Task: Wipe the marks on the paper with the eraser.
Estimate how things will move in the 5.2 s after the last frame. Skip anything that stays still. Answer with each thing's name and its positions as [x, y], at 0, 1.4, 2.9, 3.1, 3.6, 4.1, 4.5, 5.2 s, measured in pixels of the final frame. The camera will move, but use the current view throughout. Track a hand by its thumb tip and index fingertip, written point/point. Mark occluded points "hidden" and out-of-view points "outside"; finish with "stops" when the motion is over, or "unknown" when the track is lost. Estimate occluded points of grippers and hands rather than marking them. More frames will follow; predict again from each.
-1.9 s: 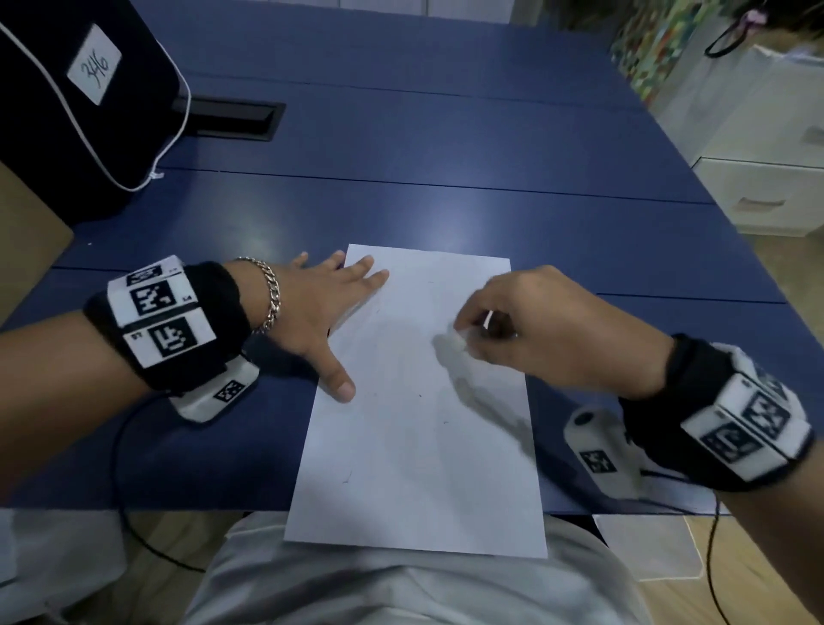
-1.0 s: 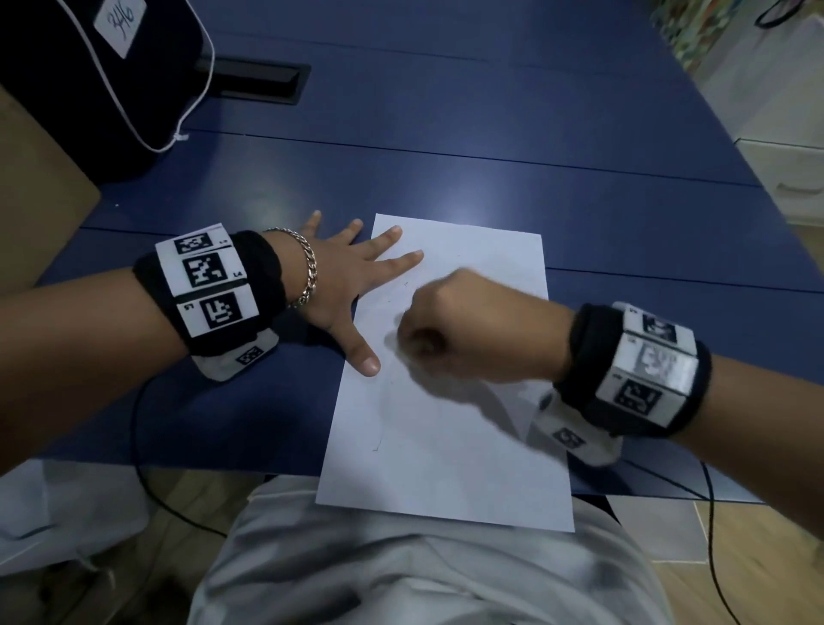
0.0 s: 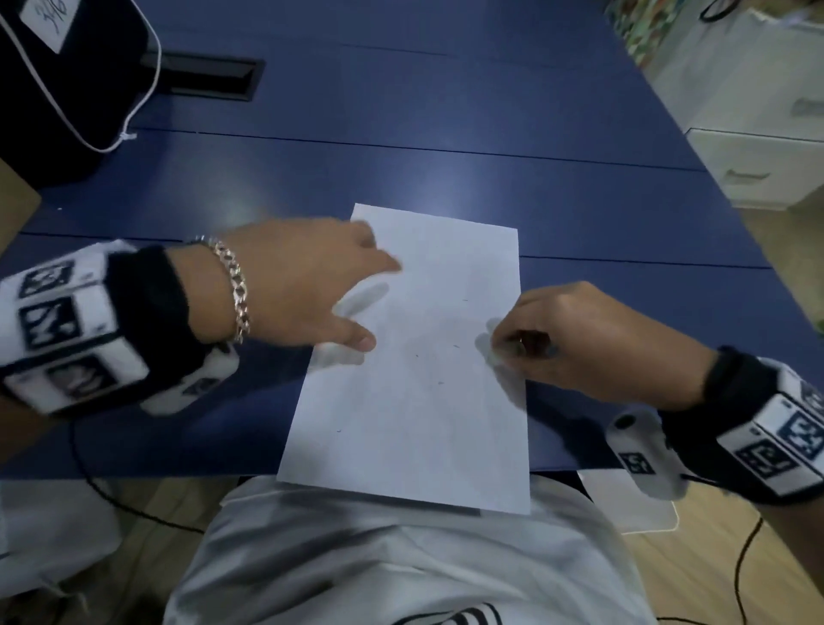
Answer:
white sheet of paper: [420, 350] [465, 345] [470, 339] [468, 335] [410, 318] stops
small white eraser: [497, 347] [441, 398] [484, 395] [490, 381] [499, 318] [493, 350] [487, 373] [491, 379]
left hand: [380, 351]/[404, 269] [385, 444]/[435, 302] [398, 442]/[437, 298] [404, 426]/[426, 297] [421, 415]/[419, 300] [459, 420]/[482, 288] stops
right hand: [506, 354]/[504, 357] [460, 404]/[455, 406] [492, 402]/[487, 405] [496, 389]/[492, 389] [506, 324]/[497, 321] [506, 355]/[506, 359] [506, 380]/[512, 388] [508, 386]/[511, 398]

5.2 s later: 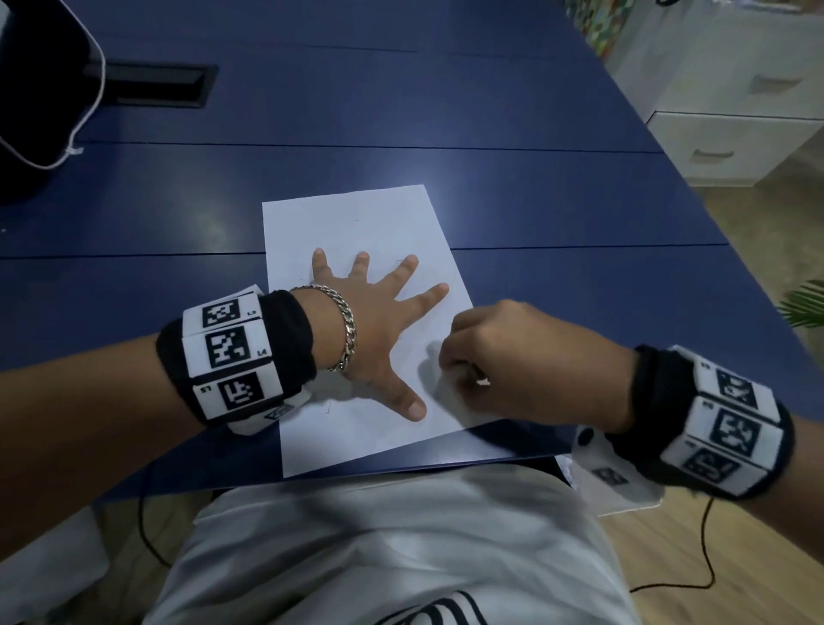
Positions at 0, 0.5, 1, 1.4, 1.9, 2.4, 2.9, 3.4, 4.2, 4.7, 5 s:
small white eraser: [453, 374] [469, 332] [530, 332] [461, 399] [503, 365] [479, 320] [477, 308] [449, 336] [506, 345] [497, 357] [488, 343]
left hand: [425, 416]/[445, 281] [427, 416]/[446, 281] [402, 346]/[423, 240] [385, 306]/[346, 305] [356, 310]/[394, 301] [405, 410]/[444, 284] [404, 409]/[443, 284] [403, 411]/[444, 284] [310, 346]/[343, 269] [356, 368]/[415, 278] [392, 404]/[460, 303]
right hand: [470, 379]/[474, 391] [486, 338]/[497, 345] [534, 347]/[531, 339] [465, 416]/[462, 409] [517, 368]/[522, 378] [489, 328]/[487, 333] [493, 315]/[497, 322] [463, 345]/[477, 348] [510, 356]/[498, 347] [503, 365]/[496, 360] [489, 346]/[495, 348]

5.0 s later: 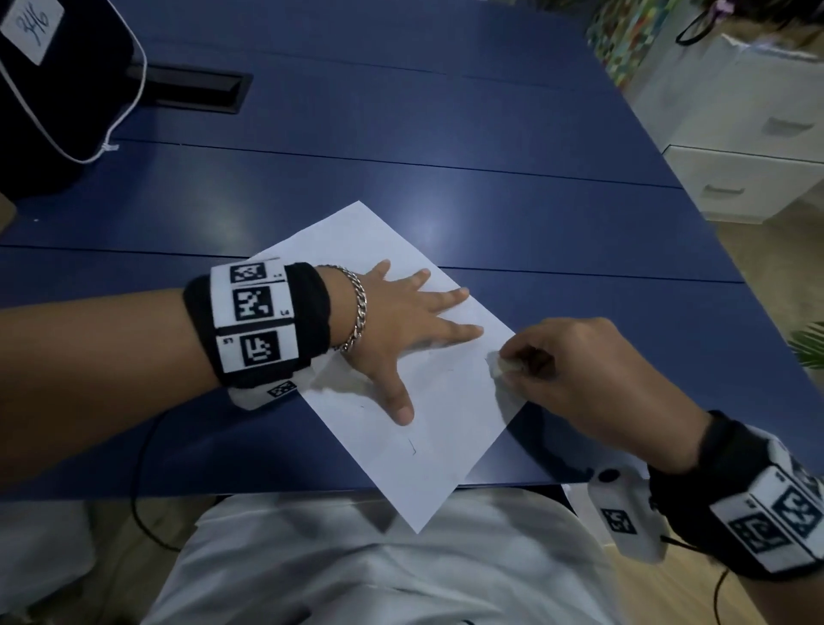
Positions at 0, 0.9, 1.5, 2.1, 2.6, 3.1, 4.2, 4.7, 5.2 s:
white sheet of paper: [385, 341] [391, 344] [385, 346] [396, 335] [393, 333] [387, 333] [394, 309] [387, 305] [383, 307]
small white eraser: [507, 366] [509, 351] [529, 350] [514, 392] [506, 341] [488, 362] [527, 377] [495, 361] [472, 354]
left hand: [408, 420]/[480, 324] [394, 437]/[478, 320] [387, 441]/[479, 324] [367, 431]/[450, 324] [397, 436]/[469, 311] [393, 438]/[471, 308] [384, 333]/[437, 231] [330, 333]/[314, 264] [383, 421]/[447, 301]
right hand: [508, 368]/[514, 372] [521, 355]/[524, 362] [536, 356]/[530, 357] [517, 398]/[519, 399] [516, 343]/[511, 346] [504, 368]/[511, 379] [530, 383]/[531, 385] [498, 370]/[495, 369] [478, 359]/[469, 358]

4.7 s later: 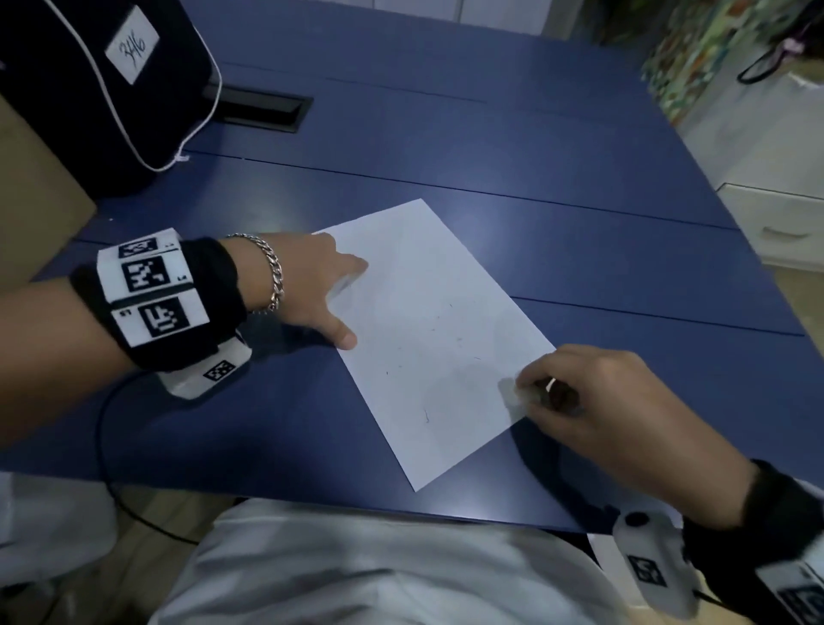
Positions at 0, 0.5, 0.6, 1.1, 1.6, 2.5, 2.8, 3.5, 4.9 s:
white sheet of paper: [421, 326] [417, 328] [416, 327] [417, 329] [420, 329] [420, 331] [422, 370] [426, 372] [417, 417]
small white eraser: [528, 394] [504, 384] [506, 379] [507, 376] [452, 403] [486, 418] [523, 420] [448, 356] [466, 291]
left hand: [363, 348]/[353, 279] [408, 442]/[481, 328] [405, 443]/[482, 325] [402, 445]/[481, 324] [402, 445]/[481, 324] [394, 450]/[480, 328] [348, 479]/[484, 368] [379, 472]/[427, 323] [424, 392]/[416, 277]
right hand: [530, 404]/[527, 402] [510, 390]/[500, 388] [512, 380]/[508, 384] [516, 378]/[521, 386] [459, 399]/[465, 412] [499, 418]/[507, 428] [535, 430]/[524, 429] [466, 363]/[458, 370] [479, 292]/[470, 297]

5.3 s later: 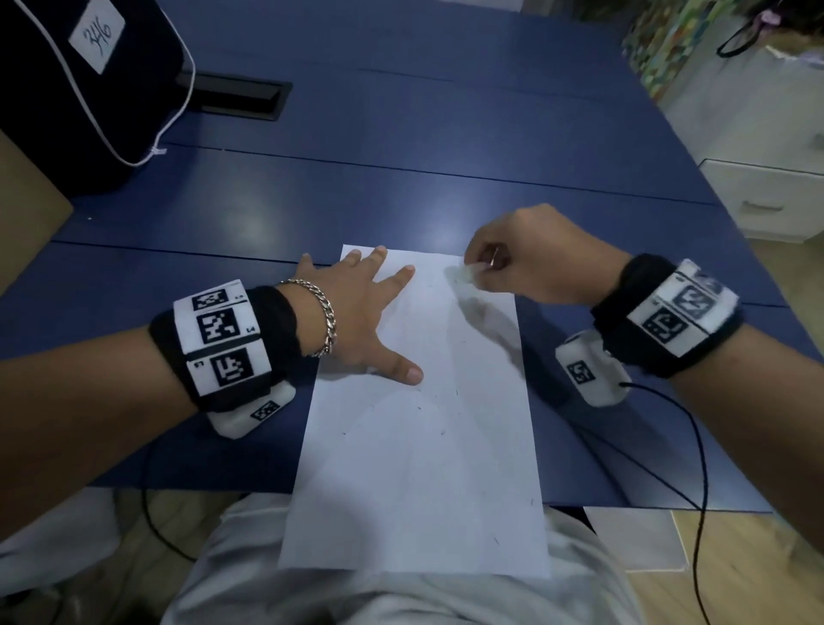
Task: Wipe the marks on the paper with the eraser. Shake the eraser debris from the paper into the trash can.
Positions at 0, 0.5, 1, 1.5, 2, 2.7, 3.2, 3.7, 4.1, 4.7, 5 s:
white sheet of paper: [417, 399] [411, 361] [411, 365] [420, 377] [460, 413] [550, 597] outside outside outside [613, 560] [609, 541]
small white eraser: [472, 271] [585, 370] stops
left hand: [423, 376]/[406, 264] [419, 237]/[404, 214] [405, 254]/[398, 222] [392, 270]/[385, 238] [346, 312]/[350, 288] [427, 547]/[472, 502] [548, 604]/[535, 624] outside outside/[605, 622] [578, 560]/[602, 559] [588, 549]/[610, 541]
right hand: [482, 273]/[475, 271] [595, 381]/[585, 368] [479, 540]/[458, 509] [520, 505]/[502, 502] [612, 508]/[597, 496] outside/[734, 613] outside outside outside/[768, 592] [673, 562]/[666, 535] [656, 547]/[648, 520]

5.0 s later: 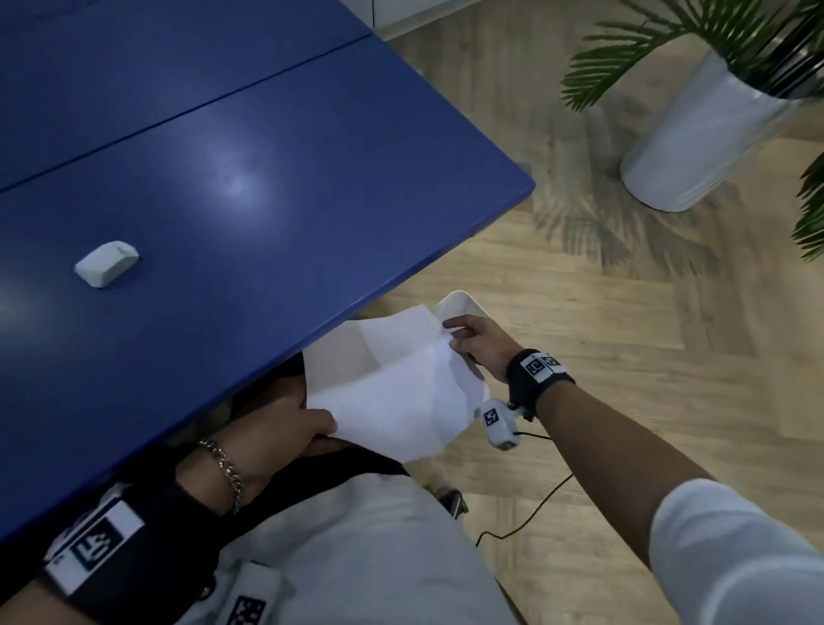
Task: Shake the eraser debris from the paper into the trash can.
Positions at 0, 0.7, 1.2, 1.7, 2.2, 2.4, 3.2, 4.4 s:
white sheet of paper: [393, 384] [380, 349] [383, 357] [384, 363] [401, 358] [402, 389] [412, 367] [402, 368]
left hand: [332, 425]/[346, 401] [354, 390]/[353, 374] [352, 391]/[371, 354] [357, 393]/[372, 350] [343, 387]/[354, 350] [357, 353]/[347, 366] [346, 366]/[353, 363] [330, 368]/[334, 373]
right hand: [457, 348]/[446, 330] [387, 389]/[362, 368] [430, 402]/[427, 381] [429, 404]/[422, 392] [450, 356]/[446, 366] [460, 357]/[449, 362] [371, 380]/[357, 351] [454, 368]/[446, 371]

